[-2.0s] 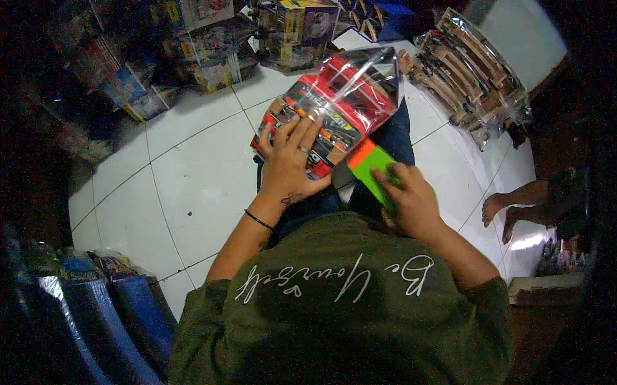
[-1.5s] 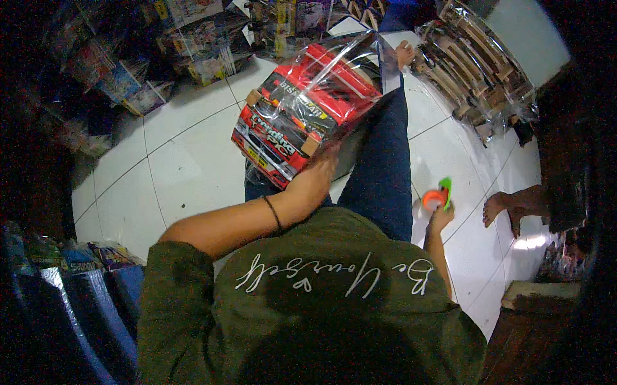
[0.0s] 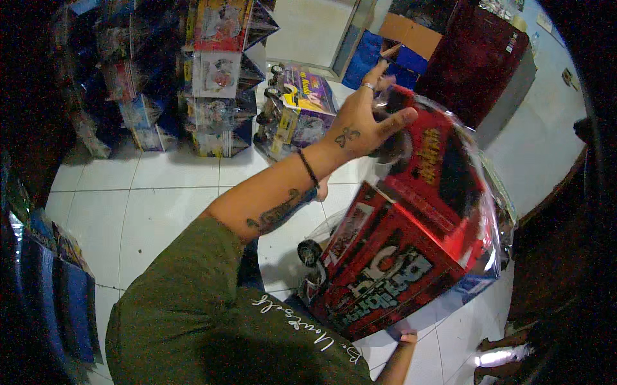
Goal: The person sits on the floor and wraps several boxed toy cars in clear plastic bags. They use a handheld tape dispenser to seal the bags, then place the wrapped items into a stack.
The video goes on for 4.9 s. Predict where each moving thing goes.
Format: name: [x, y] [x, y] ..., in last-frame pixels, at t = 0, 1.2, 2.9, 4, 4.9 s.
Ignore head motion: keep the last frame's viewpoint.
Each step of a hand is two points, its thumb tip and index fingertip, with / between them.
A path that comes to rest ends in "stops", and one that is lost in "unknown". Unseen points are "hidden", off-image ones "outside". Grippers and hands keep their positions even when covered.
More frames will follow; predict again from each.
red toy truck in clear plastic: [405, 231] [327, 96] [329, 87] stops
left hand: [403, 125]/[374, 71] [304, 69]/[285, 67] [290, 187]/[281, 174] [214, 212]/[217, 222] [252, 226]/[244, 209]
right hand: [403, 328]/[402, 300] [384, 99]/[369, 94] [322, 183]/[324, 182] [298, 280]/[304, 273] [301, 282]/[306, 277]

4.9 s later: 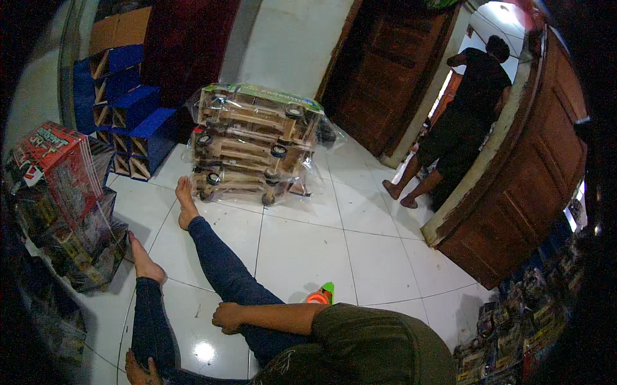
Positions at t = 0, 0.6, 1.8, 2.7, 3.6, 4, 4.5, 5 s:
green toy truck in clear plastic: [260, 109] [260, 109] [263, 110] [266, 107] [209, 261] [228, 274] [135, 263] [125, 269]
left hand: [152, 357]/[131, 350] [150, 363]/[137, 369] [161, 263]/[137, 234] [189, 39]/[179, 43] [173, 294]/[120, 203] [137, 276]/[142, 262] unknown
right hand: [227, 330]/[224, 323] [225, 329]/[222, 322] [329, 138]/[327, 139] [388, 72]/[379, 72] [45, 183]/[66, 163] [97, 319]/[103, 266] [216, 107]/[212, 97] [241, 253]/[228, 258]

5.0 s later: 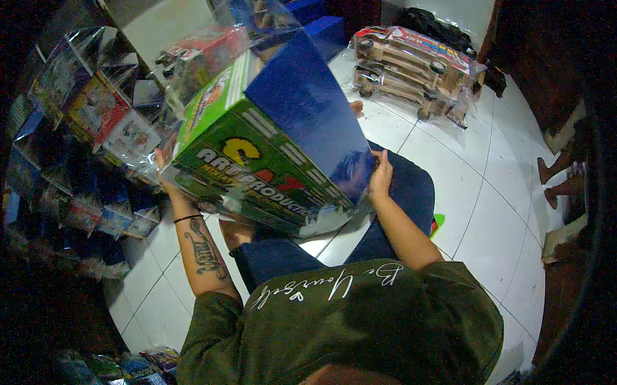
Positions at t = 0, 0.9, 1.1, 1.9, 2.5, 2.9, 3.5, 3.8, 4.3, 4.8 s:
green and orange tape dispenser: [437, 224] [437, 224] [437, 224] [437, 224] [437, 224] [432, 216] [300, 39] [297, 26] [471, 224] [424, 195]
green toy truck in clear plastic: [270, 140] [310, 146] [305, 145] [298, 138] [316, 139] [307, 152] [304, 160] [300, 158] [286, 143] [300, 112]
left hand: [156, 151]/[177, 137] [197, 175]/[220, 140] [211, 171]/[227, 138] [392, 174]/[321, 97] [391, 171]/[347, 144] [392, 181]/[357, 150] [384, 180]/[350, 134] [386, 178]/[352, 131] [371, 163]/[343, 121] [343, 173]/[359, 142]
right hand: [382, 150]/[369, 153] outside outside [366, 89]/[340, 80] [427, 112]/[419, 92] [422, 215]/[416, 217] [320, 4]/outside [291, 16]/[304, 10] [495, 256]/[486, 182] [433, 212]/[431, 191]

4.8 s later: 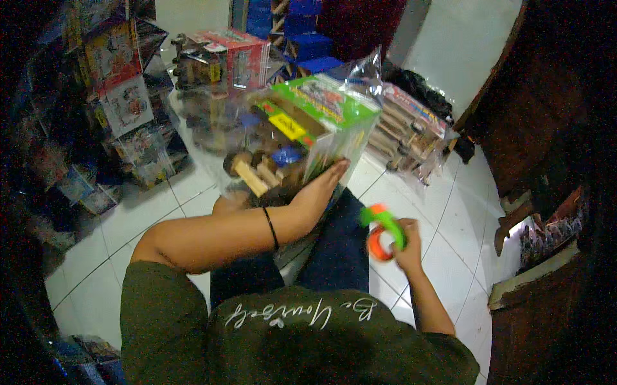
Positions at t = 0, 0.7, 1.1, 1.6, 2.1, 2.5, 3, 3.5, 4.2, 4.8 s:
green and orange tape dispenser: [384, 233] [394, 255] [394, 255] [394, 255] [394, 255] [394, 255] [397, 254] [413, 144] [333, 165] [332, 242]
green toy truck in clear plastic: [299, 135] [281, 153] [251, 152] [297, 191] [299, 193] [298, 190] [305, 200] [298, 195] [278, 199] [305, 198]
left hand: [322, 198]/[342, 174] [266, 94]/[258, 85] [227, 24]/[202, 25] [190, 157]/[181, 175] [310, 189]/[309, 164] [315, 186]/[310, 183] [305, 189]/[302, 188] [309, 188]/[306, 189] [317, 187]/[312, 186] [311, 185]/[309, 183]
right hand: [390, 248]/[391, 229] [288, 228]/[322, 180] [365, 197]/[360, 199] [405, 150]/[412, 149] [329, 176]/[328, 170] [317, 183]/[322, 181] [390, 258]/[408, 260] [425, 162]/[431, 148] [347, 161]/[347, 146] [342, 254]/[340, 237]

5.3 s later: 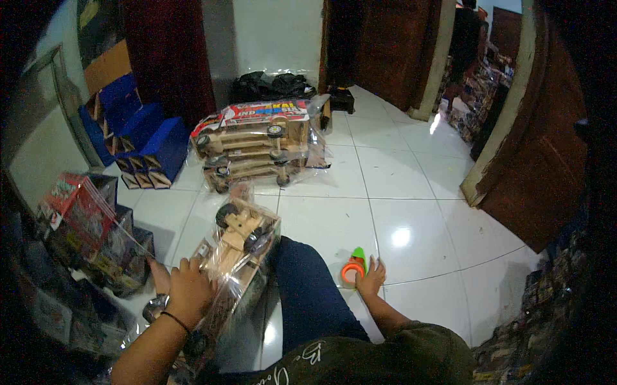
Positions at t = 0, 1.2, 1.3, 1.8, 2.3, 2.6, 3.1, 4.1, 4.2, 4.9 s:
green and orange tape dispenser: [354, 268] [350, 270] [350, 270] [350, 270] [350, 270] [350, 270] [350, 270] [354, 242] [355, 242] outside
green toy truck in clear plastic: [224, 279] [209, 314] [205, 318] [220, 326] [231, 332] [234, 333] [237, 365] [238, 355] [237, 355] [246, 358]
left hand: [207, 280]/[196, 273] [167, 308]/[166, 289] [168, 310]/[166, 290] [136, 322]/[126, 290] [150, 287]/[122, 231] [130, 254]/[116, 209] [179, 333]/[181, 317] [258, 368]/[235, 350] [258, 369]/[235, 350] [250, 357]/[226, 335]
right hand: [357, 272]/[367, 257] [217, 243]/[210, 255] [204, 238]/[207, 235] [117, 212]/[123, 187] [158, 262]/[151, 206] [161, 233]/[145, 176] [224, 307]/[203, 307] [346, 249]/[346, 253] [346, 245]/[344, 250] outside/[110, 363]

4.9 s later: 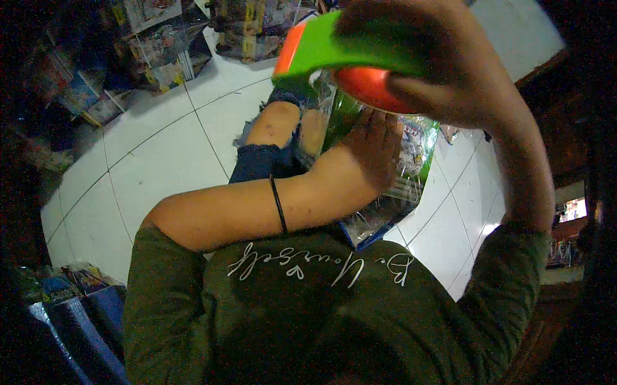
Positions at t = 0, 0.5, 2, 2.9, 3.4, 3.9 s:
green and orange tape dispenser: [362, 60] [425, 103] [424, 185] hidden hidden hidden
green toy truck in clear plastic: [376, 159] [372, 157] [379, 84] [406, 129] [409, 143] [406, 141]
left hand: [380, 161]/[397, 125] [364, 178]/[382, 146] [420, 47]/[407, 35] [366, 109]/[341, 35] [363, 121]/[411, 17] [376, 249]/[418, 158]
right hand: [357, 33]/[355, 3] [464, 133]/[440, 106] [445, 106]/[417, 76] unknown

